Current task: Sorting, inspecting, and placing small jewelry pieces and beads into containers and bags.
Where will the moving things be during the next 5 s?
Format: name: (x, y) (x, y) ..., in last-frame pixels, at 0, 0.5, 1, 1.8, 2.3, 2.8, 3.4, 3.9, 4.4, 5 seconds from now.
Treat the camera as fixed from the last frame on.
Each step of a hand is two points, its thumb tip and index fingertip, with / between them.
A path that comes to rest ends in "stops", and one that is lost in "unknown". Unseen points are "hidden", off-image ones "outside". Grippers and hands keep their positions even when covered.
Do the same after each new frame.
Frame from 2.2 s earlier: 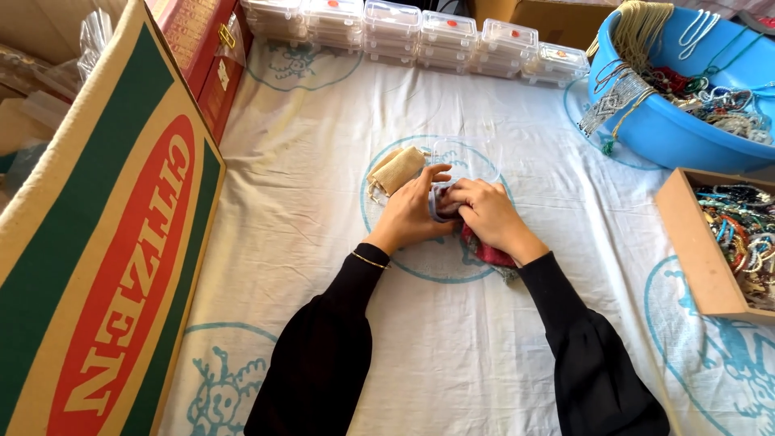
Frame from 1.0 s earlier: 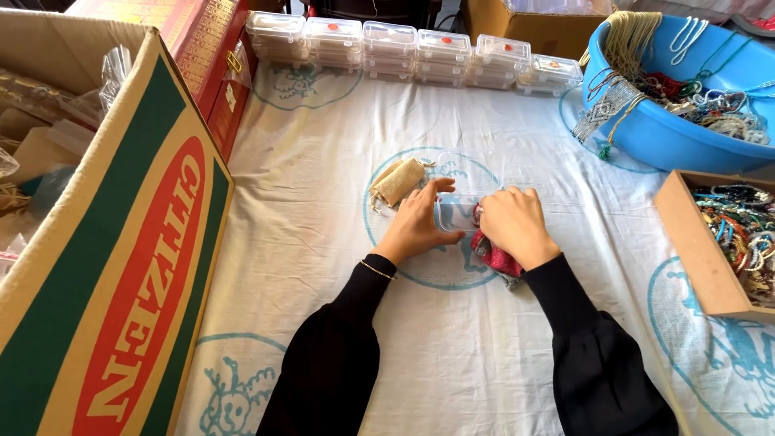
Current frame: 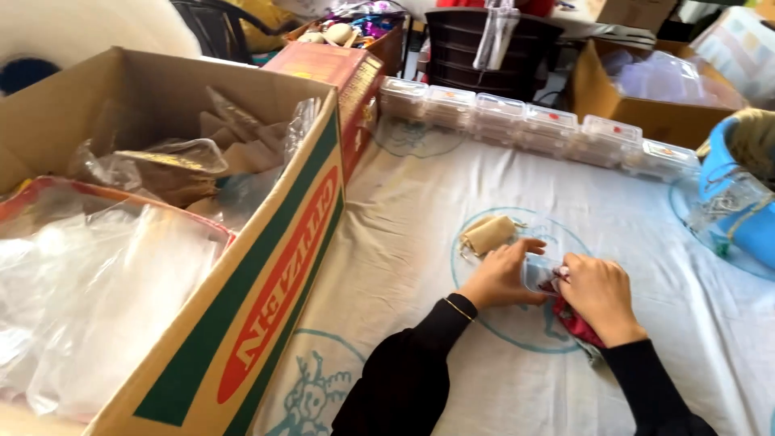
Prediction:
red and grey patterned cloth: (574, 320) (576, 323) (587, 324) (577, 324) (580, 322) (557, 315) (556, 321) (562, 323) (579, 324) (575, 332)
right hand: (563, 277)/(570, 272) (549, 279)/(535, 278) (561, 283)/(545, 284) (547, 284)/(532, 275) (568, 271)/(574, 270) (536, 272)/(534, 257) (535, 269)/(546, 262) (537, 275)/(535, 263) (564, 274)/(552, 279) (537, 285)/(531, 279)

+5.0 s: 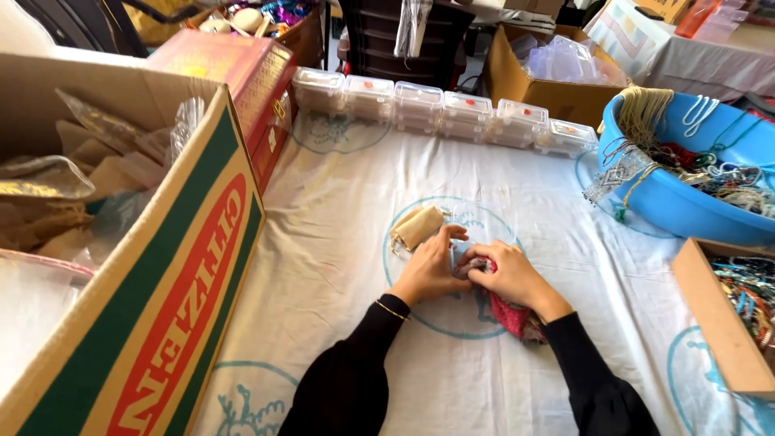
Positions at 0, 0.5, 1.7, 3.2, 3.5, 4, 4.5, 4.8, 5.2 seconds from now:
right hand: (470, 271)/(464, 265) (502, 254)/(508, 247) (496, 264)/(483, 272) (480, 266)/(475, 258) (482, 263)/(478, 256) (494, 253)/(496, 253) (467, 261)/(463, 250) (473, 261)/(461, 265) (486, 259)/(480, 268)

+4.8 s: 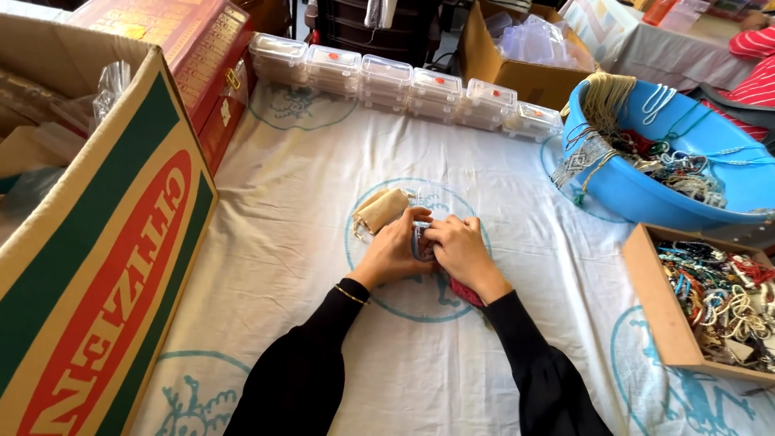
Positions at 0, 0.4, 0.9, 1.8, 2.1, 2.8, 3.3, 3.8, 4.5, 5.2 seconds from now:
red and grey patterned cloth: (461, 287) (467, 283) (465, 284) (462, 274) (456, 272) (451, 281) (451, 281) (423, 238) (440, 277) (466, 284)
right hand: (437, 243)/(426, 246) (451, 240)/(444, 250) (436, 244)/(424, 244) (449, 237)/(467, 225) (457, 232)/(465, 224) (434, 246)/(437, 231) (442, 234)/(449, 231) (423, 246)/(423, 224) (426, 243)/(419, 231) (454, 240)/(446, 245)

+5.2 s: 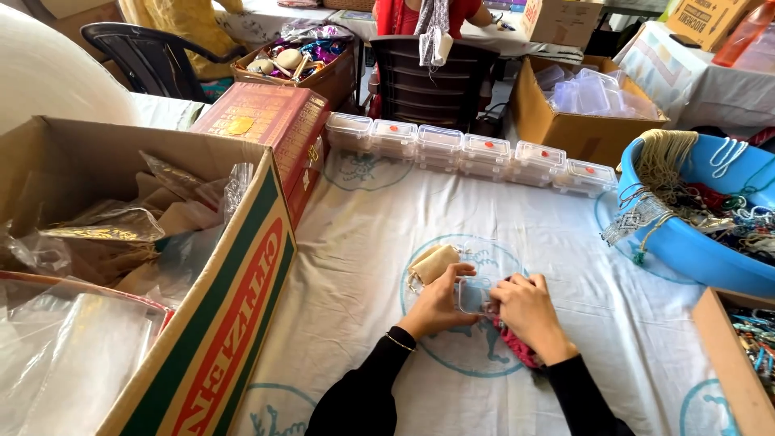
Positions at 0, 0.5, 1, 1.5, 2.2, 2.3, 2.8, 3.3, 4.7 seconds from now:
red and grey patterned cloth: (513, 340) (510, 345) (497, 336) (508, 340) (495, 343) (493, 346) (500, 352) (497, 343) (505, 335)
right hand: (501, 295)/(493, 300) (475, 305)/(470, 297) (488, 288)/(489, 282) (486, 294)/(501, 293) (493, 291)/(498, 283) (477, 289)/(486, 284) (493, 298)/(497, 291) (472, 300)/(476, 288) (479, 295)/(476, 298)

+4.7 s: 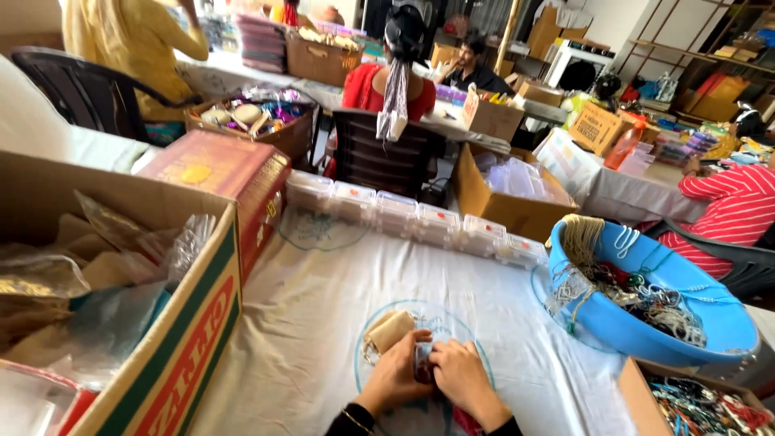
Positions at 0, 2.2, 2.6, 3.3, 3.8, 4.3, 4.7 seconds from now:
red and grey patterned cloth: (464, 415) (468, 435) (478, 418) (473, 432) (477, 424) (459, 428) (462, 423)
small clear plastic box with hinged lid: (425, 362) (445, 372) (445, 372) (431, 377) (438, 375) (426, 375) (432, 379)
right hand: (438, 370)/(435, 373) (454, 384)/(452, 378) (454, 369)/(443, 359) (450, 383)/(436, 380) (466, 379)/(453, 382) (441, 378)/(428, 372) (456, 378)/(453, 373)

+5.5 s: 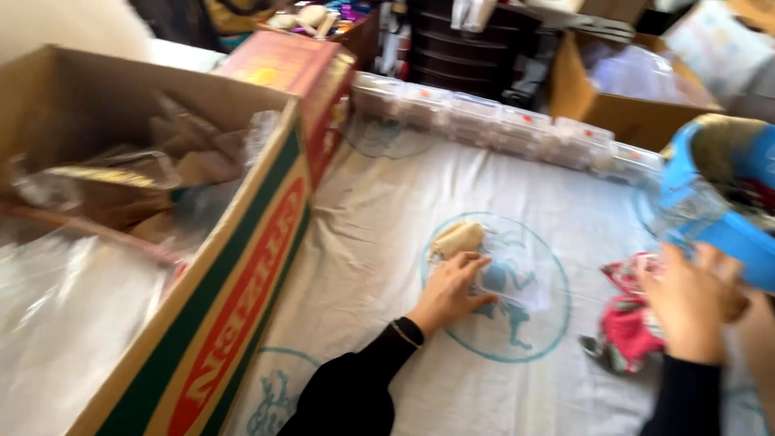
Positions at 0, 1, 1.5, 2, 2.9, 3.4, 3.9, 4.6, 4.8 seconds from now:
beige drawstring pouch: (458, 240) (463, 234) (524, 266) (519, 282) stops
left hand: (494, 298)/(487, 255) (461, 240)/(448, 211) (521, 268)/(518, 237) (511, 266)/(516, 248) (492, 272)/(490, 263) (488, 267)/(481, 241) (484, 260)/(484, 241) (493, 264)/(486, 254) (492, 268)/(494, 258)
right hand: (630, 273)/(645, 251) (509, 284)/(543, 253) (556, 271)/(560, 255) (532, 277)/(539, 266) (550, 278)/(565, 263) (549, 279)/(565, 262) (550, 279)/(559, 254) (549, 280)/(544, 268) (548, 280)/(541, 266)

